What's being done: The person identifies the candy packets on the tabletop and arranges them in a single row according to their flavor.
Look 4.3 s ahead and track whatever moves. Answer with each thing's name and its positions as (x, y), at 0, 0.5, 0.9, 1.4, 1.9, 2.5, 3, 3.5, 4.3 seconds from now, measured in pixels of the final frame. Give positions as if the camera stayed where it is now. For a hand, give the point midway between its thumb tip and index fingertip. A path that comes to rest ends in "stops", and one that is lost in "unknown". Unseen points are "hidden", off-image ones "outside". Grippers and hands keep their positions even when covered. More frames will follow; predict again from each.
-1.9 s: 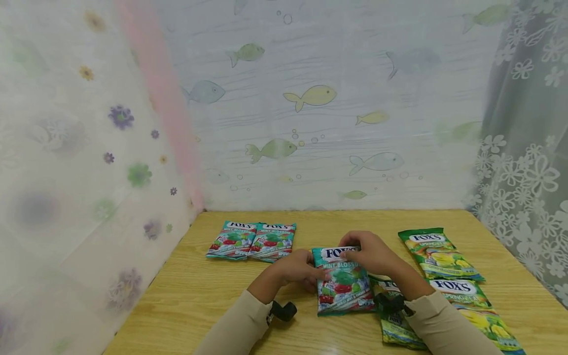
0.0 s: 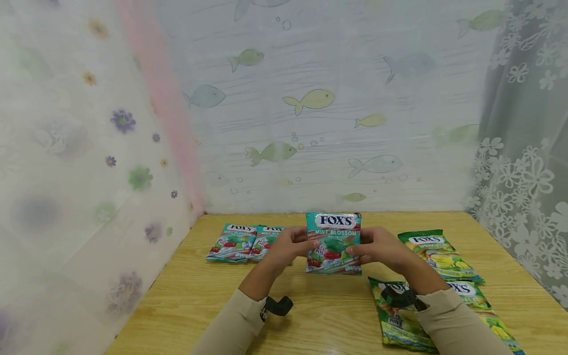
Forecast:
teal Fox's Mint Blossom candy packet: (334, 243) (333, 227) (328, 222) (323, 220) (320, 229) (317, 239) (316, 245) stops
left hand: (313, 236) (309, 227) (304, 223) (298, 222) (295, 223) (296, 233) (296, 236) (294, 241) (294, 242)
right hand: (343, 243) (348, 226) (347, 223) (345, 225) (339, 231) (336, 240) (335, 243) (335, 246) (331, 250)

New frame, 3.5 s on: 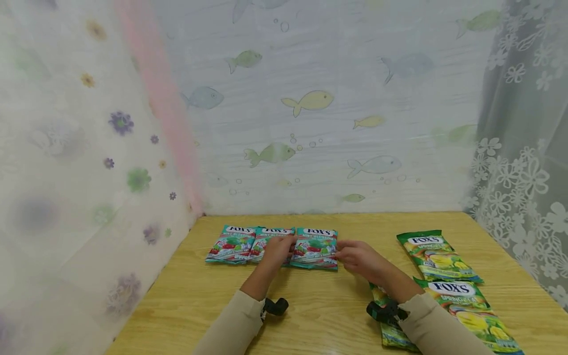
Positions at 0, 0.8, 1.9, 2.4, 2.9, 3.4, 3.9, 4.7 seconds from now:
left hand: (293, 242) (293, 243) (293, 244) (296, 241) (307, 242) (328, 254) (343, 270) (366, 292)
right hand: (334, 247) (330, 251) (325, 251) (324, 251) (326, 249) (348, 255) (381, 265) (408, 280)

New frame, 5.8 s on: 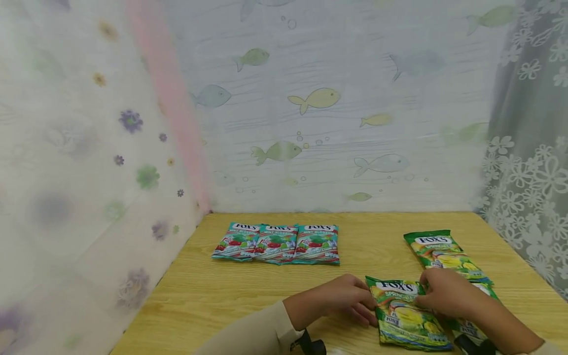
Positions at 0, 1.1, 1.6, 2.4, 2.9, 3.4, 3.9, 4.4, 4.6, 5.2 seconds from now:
green and yellow Fox's Spring Tea candy packet: (405, 312) (405, 300) (401, 279) (389, 237) (379, 222) (370, 226) (364, 233) (364, 237) stops
left hand: (374, 300) (372, 283) (369, 266) (357, 230) (355, 224) (349, 228) (345, 234) (344, 237) stops
right hand: (413, 297) (411, 280) (411, 263) (398, 230) (392, 217) (384, 223) (379, 232) (379, 237) stops

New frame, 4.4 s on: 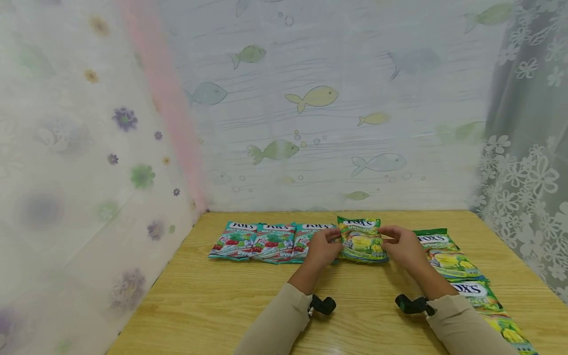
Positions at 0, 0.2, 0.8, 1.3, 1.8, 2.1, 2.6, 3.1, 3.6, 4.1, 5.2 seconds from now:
left hand: (341, 237) (341, 237) (341, 239) (341, 242) (340, 244) (340, 245) (340, 245) (344, 242) (370, 237) (397, 240) (429, 250)
right hand: (376, 236) (376, 238) (375, 241) (369, 244) (369, 247) (369, 247) (369, 248) (372, 246) (402, 233) (452, 231) (460, 244)

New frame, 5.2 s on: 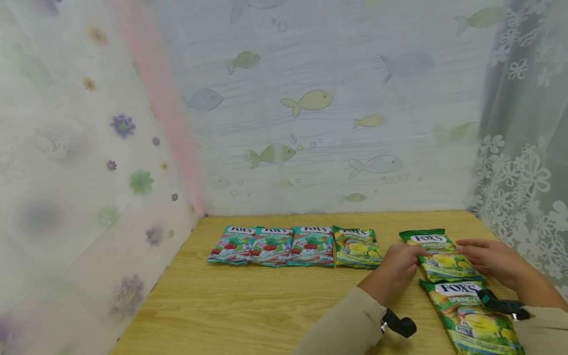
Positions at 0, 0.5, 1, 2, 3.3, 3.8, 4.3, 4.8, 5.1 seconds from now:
green and yellow Fox's Spring Tea candy packet: (439, 255) (440, 255) (441, 249) (420, 235) (399, 244) (396, 243) (392, 244) stops
left hand: (425, 251) (426, 251) (424, 243) (396, 229) (386, 238) (383, 240) unknown
right hand: (456, 244) (455, 242) (456, 239) (433, 224) (407, 238) (404, 240) stops

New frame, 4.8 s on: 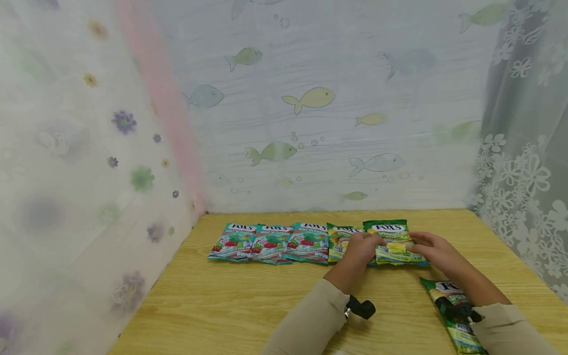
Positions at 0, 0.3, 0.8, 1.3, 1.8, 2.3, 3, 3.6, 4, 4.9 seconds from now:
green and yellow Fox's Spring Tea candy packet: (461, 319) (461, 319) (461, 319) (461, 319) (461, 319) (461, 319) (461, 319) (461, 319) (476, 318) (481, 317)
left hand: (381, 240) (377, 238) (380, 237) (390, 241) (406, 250) (414, 268) (436, 301) (436, 309) (442, 317) (452, 315)
right hand: (404, 239) (403, 240) (406, 240) (417, 240) (437, 246) (457, 252) (484, 274) unknown

